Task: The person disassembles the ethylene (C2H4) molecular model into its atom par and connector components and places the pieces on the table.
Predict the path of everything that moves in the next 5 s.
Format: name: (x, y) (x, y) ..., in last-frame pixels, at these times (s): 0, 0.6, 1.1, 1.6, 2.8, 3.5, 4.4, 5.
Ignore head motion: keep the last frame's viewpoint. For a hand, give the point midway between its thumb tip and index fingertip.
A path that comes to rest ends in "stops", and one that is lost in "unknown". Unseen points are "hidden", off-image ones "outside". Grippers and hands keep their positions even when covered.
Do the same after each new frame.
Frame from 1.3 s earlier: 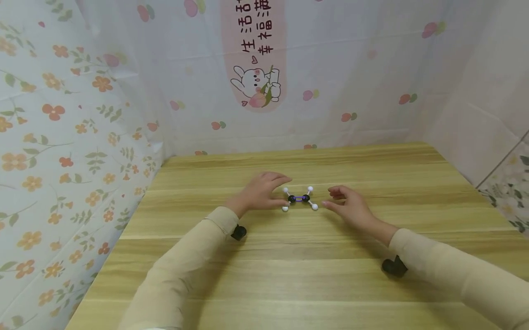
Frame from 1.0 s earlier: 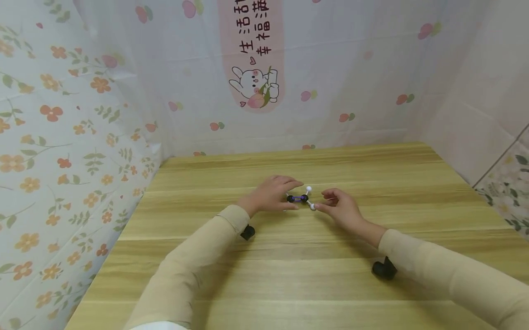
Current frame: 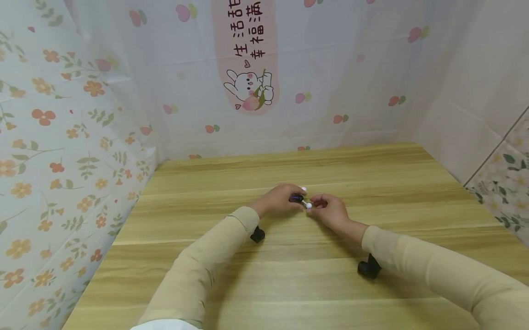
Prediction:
ball-and-stick ethylene model: (295, 198) (294, 196) (293, 198) (290, 201) (281, 203) (265, 199) (264, 203) (264, 204)
white hydrogen ball: (309, 206) (309, 204) (311, 201) (311, 198) (300, 198) (339, 178) (365, 172) (365, 178)
short white connector stick: (304, 203) (304, 202) (305, 200) (304, 198) (294, 199) (277, 193) (277, 198) (277, 198)
white hydrogen ball: (303, 189) (302, 189) (300, 187) (296, 184) (283, 186) (264, 182) (264, 187) (266, 186)
left hand: (308, 202) (307, 199) (306, 199) (305, 196) (295, 200) (277, 194) stops
right hand: (312, 207) (311, 205) (313, 202) (313, 199) (302, 198) (342, 177) (367, 173) (367, 178)

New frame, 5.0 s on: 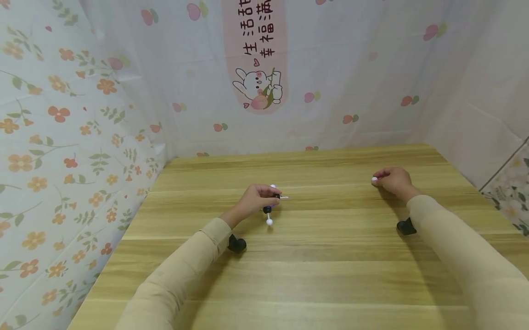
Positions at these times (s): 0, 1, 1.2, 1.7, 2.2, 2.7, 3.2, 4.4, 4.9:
short white connector stick: (284, 198) (285, 200) (285, 200) (288, 202) (291, 202) (293, 202) (293, 203) (325, 182) (323, 179)
white hydrogen ball: (273, 186) (274, 187) (274, 187) (278, 189) (281, 189) (283, 190) (283, 190) (277, 194) (278, 194)
right hand: (377, 180) (367, 175) (351, 179) (312, 198) (299, 202) (297, 204) (297, 205) (331, 183) (328, 179)

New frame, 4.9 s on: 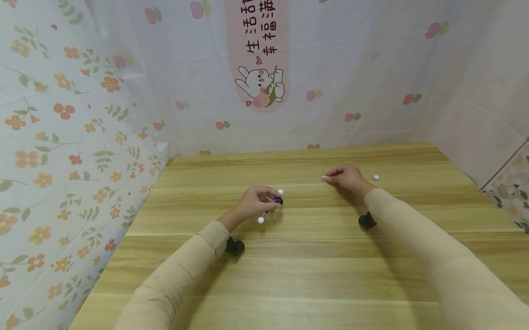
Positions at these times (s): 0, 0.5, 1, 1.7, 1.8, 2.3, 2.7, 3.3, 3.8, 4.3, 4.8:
white hydrogen ball: (280, 192) (282, 193) (285, 194) (289, 196) (289, 196) (293, 199) (298, 203) stops
short white connector stick: hidden (281, 198) (283, 198) (285, 200) (286, 200) (289, 202) (293, 206) (292, 200) stops
left hand: (283, 203) (285, 205) (284, 204) (286, 205) (287, 205) (290, 207) (293, 211) (294, 205) stops
right hand: (330, 177) (329, 179) (329, 179) (328, 179) (326, 179) (309, 190) (301, 202) stops

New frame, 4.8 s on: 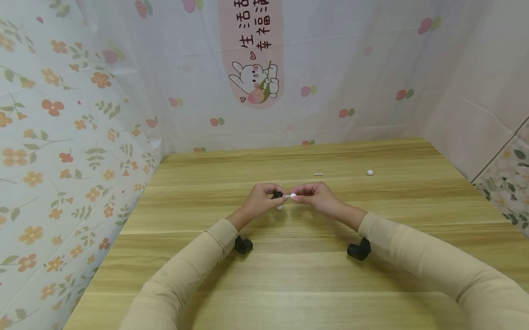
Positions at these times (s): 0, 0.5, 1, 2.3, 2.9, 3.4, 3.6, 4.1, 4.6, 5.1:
white hydrogen ball: (293, 195) (317, 181) (333, 177) (385, 171) (382, 174) stops
short white connector stick: (287, 195) (276, 190) (281, 191) (286, 192) (288, 194) (287, 191) (287, 192) (288, 193) (291, 193) (292, 195)
left hand: (290, 199) (279, 193) (284, 194) (284, 196) (286, 195) (285, 195) (285, 195) (286, 195) stops
right hand: (294, 196) (318, 181) (335, 176) (386, 171) (384, 173) (383, 172) (380, 171) (336, 180) (303, 190) (296, 195)

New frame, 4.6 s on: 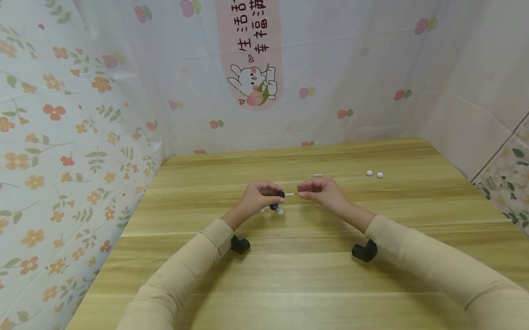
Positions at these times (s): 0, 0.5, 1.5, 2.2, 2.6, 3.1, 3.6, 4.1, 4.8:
short white connector stick: (289, 194) (291, 195) (311, 180) (317, 178) stops
right hand: (302, 191) (295, 196) (317, 181) (324, 178) (322, 180) (322, 181) (323, 181) stops

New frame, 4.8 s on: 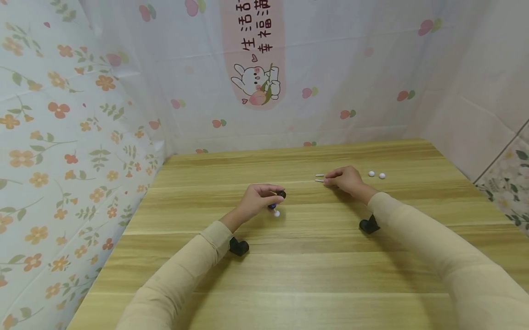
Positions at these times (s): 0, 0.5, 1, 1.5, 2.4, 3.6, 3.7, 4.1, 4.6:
right hand: (329, 180) (322, 182) (307, 188) (293, 199) (293, 198) (295, 196) stops

